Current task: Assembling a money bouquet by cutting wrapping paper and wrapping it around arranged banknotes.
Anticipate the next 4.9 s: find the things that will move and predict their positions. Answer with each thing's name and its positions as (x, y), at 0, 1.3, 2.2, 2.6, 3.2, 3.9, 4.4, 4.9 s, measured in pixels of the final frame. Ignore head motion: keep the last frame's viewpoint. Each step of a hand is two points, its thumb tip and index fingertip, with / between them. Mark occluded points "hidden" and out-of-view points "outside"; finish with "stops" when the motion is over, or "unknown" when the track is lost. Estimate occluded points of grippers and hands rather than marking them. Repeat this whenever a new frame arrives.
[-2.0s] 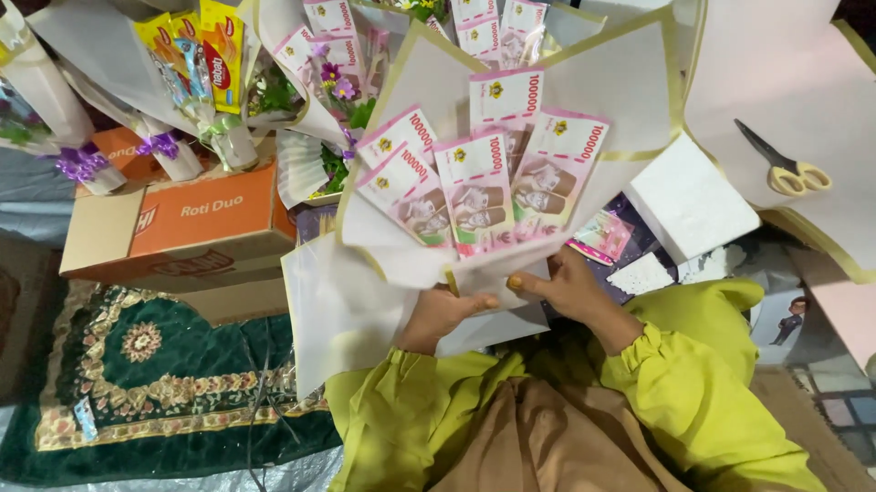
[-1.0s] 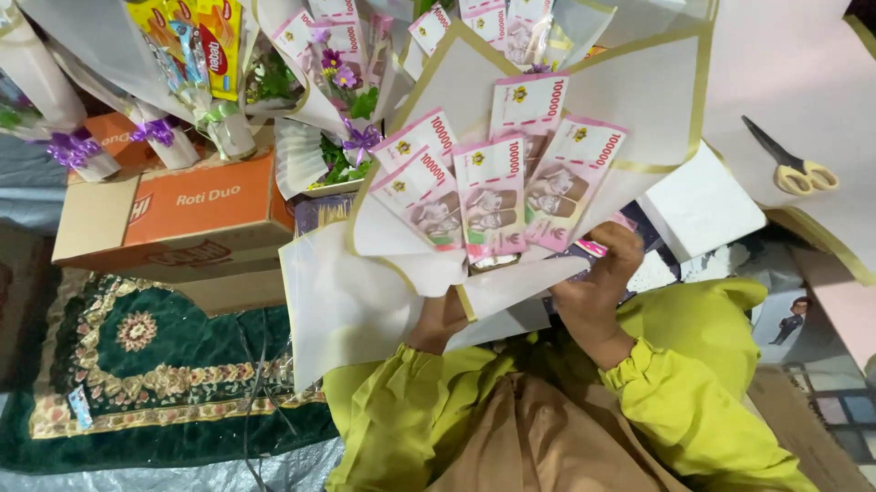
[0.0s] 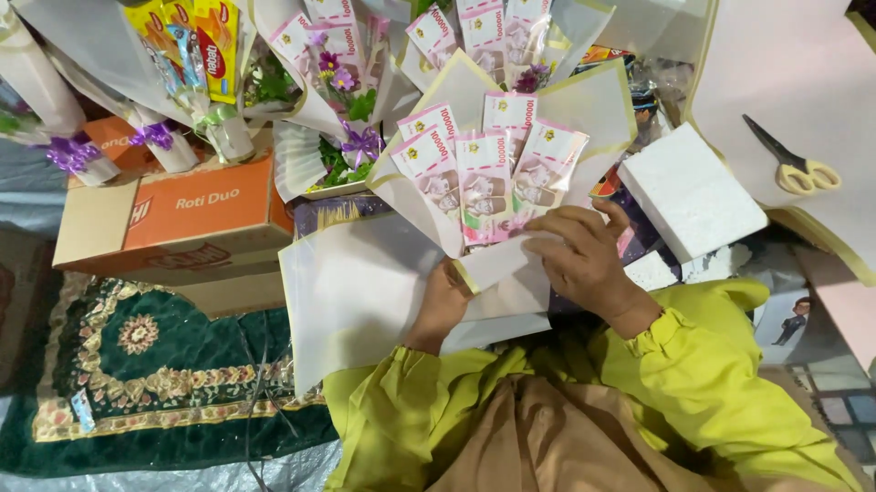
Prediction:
money bouquet of pink banknotes: (486, 184) (492, 177) (472, 171) (473, 170) (471, 170) (493, 177) (494, 177) (484, 177)
small gold-edged wrapping paper sheet: (504, 273) (503, 263) (507, 248) (502, 245) (504, 238) (502, 266) (506, 262) (511, 259)
left hand: (485, 284)/(475, 257) (501, 281)/(498, 269) (481, 268)/(477, 252) (486, 267)/(480, 250) (483, 269)/(472, 252) (488, 271)/(480, 250) (502, 283)/(478, 251) (492, 271)/(480, 257)
right hand: (537, 237)/(524, 245) (505, 258)/(511, 217) (549, 222)/(553, 204) (504, 247)/(522, 243) (505, 256)/(498, 252) (497, 245)/(490, 244) (486, 254)/(484, 250) (528, 207)/(529, 190)

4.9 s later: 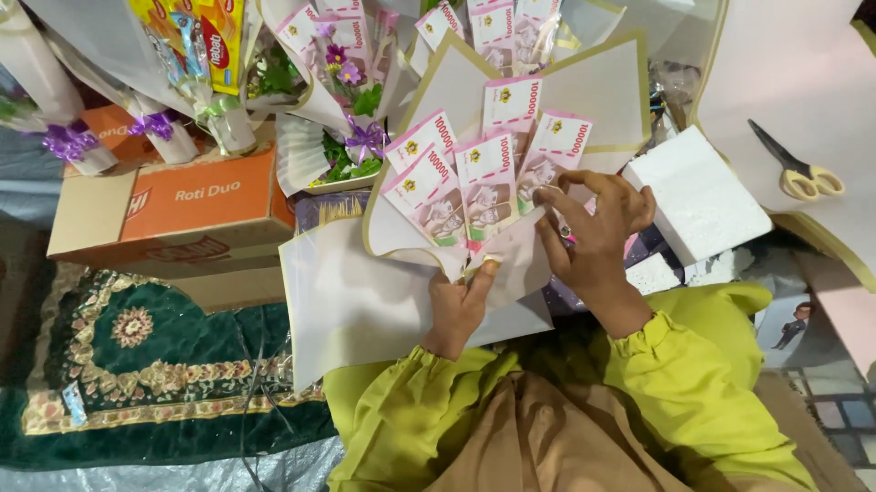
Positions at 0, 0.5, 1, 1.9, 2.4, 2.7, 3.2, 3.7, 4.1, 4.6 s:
money bouquet of pink banknotes: (489, 178) (471, 169) (474, 166) (467, 169) (470, 176) (436, 168) (403, 160) (387, 167) (355, 252) (394, 178)
small gold-edged wrapping paper sheet: (515, 260) (499, 259) (513, 253) (498, 249) (511, 290) (475, 271) (462, 266) (437, 264) (507, 263) (469, 262)
left hand: (495, 271)/(483, 257) (477, 264)/(472, 255) (488, 265)/(486, 253) (500, 285)/(482, 255) (484, 266)/(481, 244) (463, 263)/(464, 244) (428, 255)/(437, 241) (429, 281)/(438, 260) (435, 278)/(441, 250) (441, 281)/(435, 251)
right hand: (534, 208)/(536, 190) (509, 259)/(525, 269) (515, 241)/(541, 212) (512, 265)/(528, 245) (519, 268)/(532, 247) (516, 276)/(522, 259) (506, 288)/(519, 275) (528, 268)/(517, 257) (518, 299)/(534, 234) (496, 306)/(520, 241)

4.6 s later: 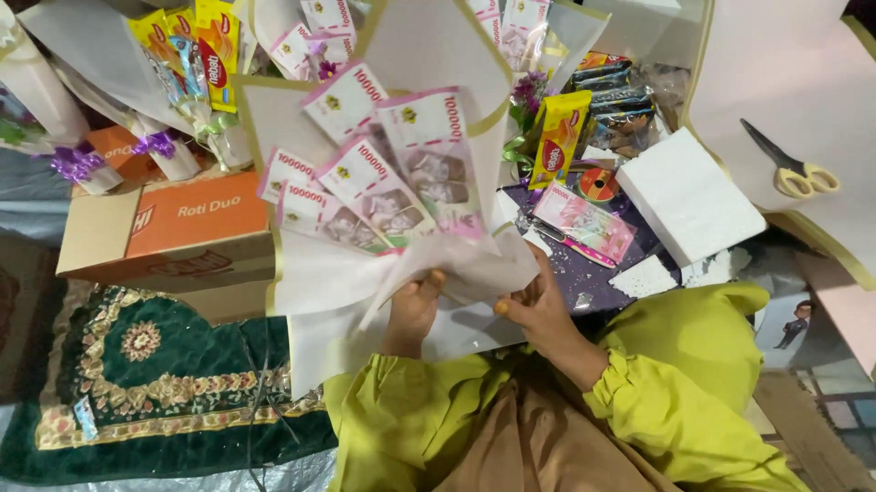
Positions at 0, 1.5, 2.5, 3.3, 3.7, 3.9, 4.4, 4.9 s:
money bouquet of pink banknotes: (390, 184) (452, 162) (461, 158) (436, 190) (438, 194) (447, 207) (446, 207) (451, 201)
small gold-edged wrapping paper sheet: (465, 267) (477, 232) (487, 233) (552, 233) (549, 247) (553, 241) (547, 241) (496, 295)
left hand: (439, 286)/(433, 256) (469, 268)/(458, 246) (433, 247)/(458, 237) (437, 260)/(426, 250) (441, 281)/(383, 259) (445, 279)/(384, 253) (451, 287)/(383, 257) (464, 289)/(435, 273)
right hand: (492, 309)/(515, 244) (502, 265)/(512, 267) (498, 281)/(514, 264) (559, 257)/(582, 246) (557, 257)/(581, 242) (560, 248)/(582, 234) (563, 245)/(584, 228) (517, 290)/(517, 284)

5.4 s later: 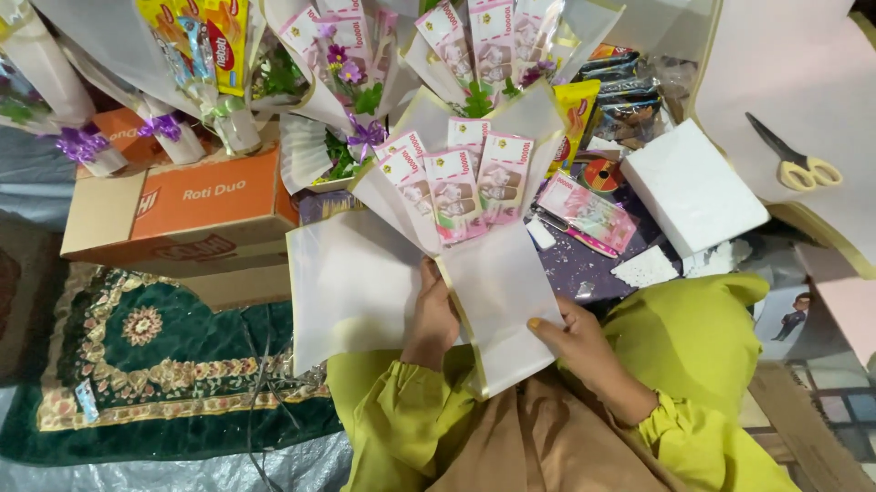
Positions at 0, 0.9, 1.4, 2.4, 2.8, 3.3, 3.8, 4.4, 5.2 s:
money bouquet of pink banknotes: (454, 189) (381, 129) (399, 77) (406, 93) (420, 98) (422, 106) (423, 112) (422, 119) (409, 223)
small gold-edged wrapping paper sheet: (502, 303) (475, 271) (481, 219) (481, 222) (489, 214) (496, 215) (501, 211) (506, 229) (482, 315)
left hand: (455, 265)/(438, 243) (435, 232)/(407, 201) (455, 196)/(443, 169) (461, 195)/(441, 171) (469, 200)/(450, 178) (474, 203)/(457, 183) (477, 208)/(465, 183) (485, 238)/(480, 203) (442, 287)/(440, 295)
right hand: (533, 321)/(531, 314) (540, 328)/(545, 332) (541, 253)/(555, 192) (500, 251)/(520, 193) (501, 246)/(527, 192) (508, 243)/(537, 197) (513, 236)/(558, 193) (520, 254)/(522, 242) (550, 283)/(522, 270)

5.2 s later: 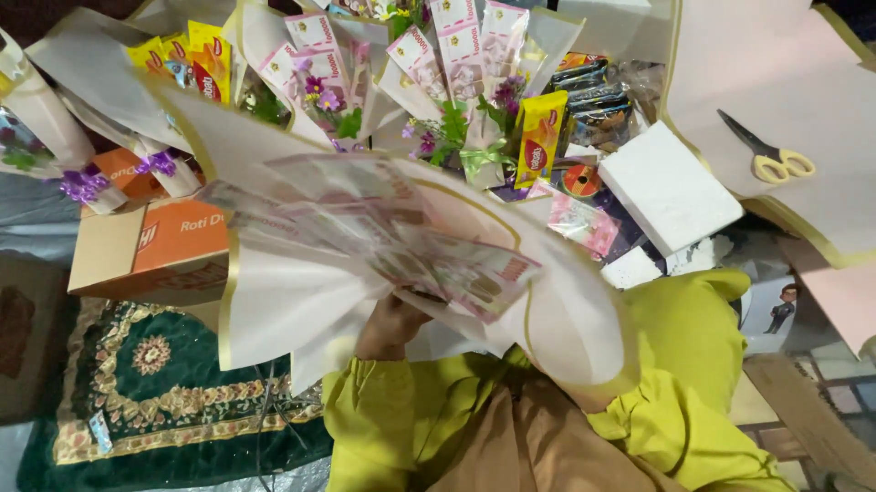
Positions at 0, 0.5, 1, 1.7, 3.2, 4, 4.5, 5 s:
money bouquet of pink banknotes: (397, 239) (361, 227) (326, 208) (370, 232) stops
small gold-edged wrapping paper sheet: (472, 325) (485, 281) (508, 270) (545, 248) (443, 355) (503, 259) (508, 275) (514, 277)
left hand: (433, 300)/(432, 308) (417, 263)/(408, 291) (371, 240)/(381, 249) (396, 261)/(328, 270) (428, 305)/(412, 306) (491, 265)/(478, 269) (486, 264)/(479, 275) (489, 256)/(486, 273)
right hand: (534, 290)/(507, 280) (503, 262)/(508, 246) (537, 233)/(542, 225) (564, 243)/(572, 225) (503, 247)/(474, 234) (519, 257)/(529, 240) (531, 280)/(540, 263) (534, 271)/(546, 271)

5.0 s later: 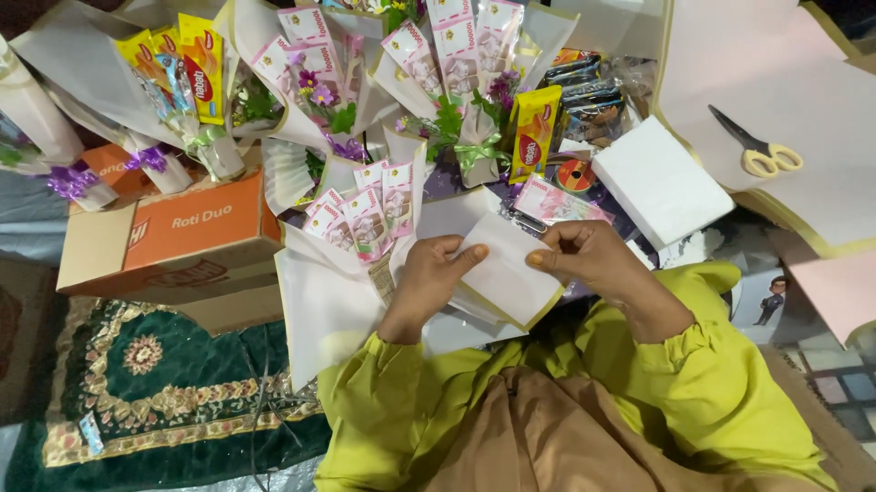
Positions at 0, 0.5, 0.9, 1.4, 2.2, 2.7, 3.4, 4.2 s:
small gold-edged wrapping paper sheet: (509, 271) (507, 283) (500, 289) (498, 287) (510, 256) (509, 265) stops
left hand: (485, 250)/(482, 267) (488, 262)/(483, 263) (494, 243)/(487, 246) (492, 238)/(488, 239) (518, 281)/(502, 261) (511, 296)/(495, 277) (508, 299)/(507, 290) (501, 298)/(506, 295)
right hand: (529, 265)/(542, 265) (530, 274)/(540, 272) (529, 284)/(537, 282) (517, 263)/(516, 254) (552, 248)/(556, 255) (557, 253)/(562, 254) (570, 252)/(573, 260) (552, 259)/(559, 258)

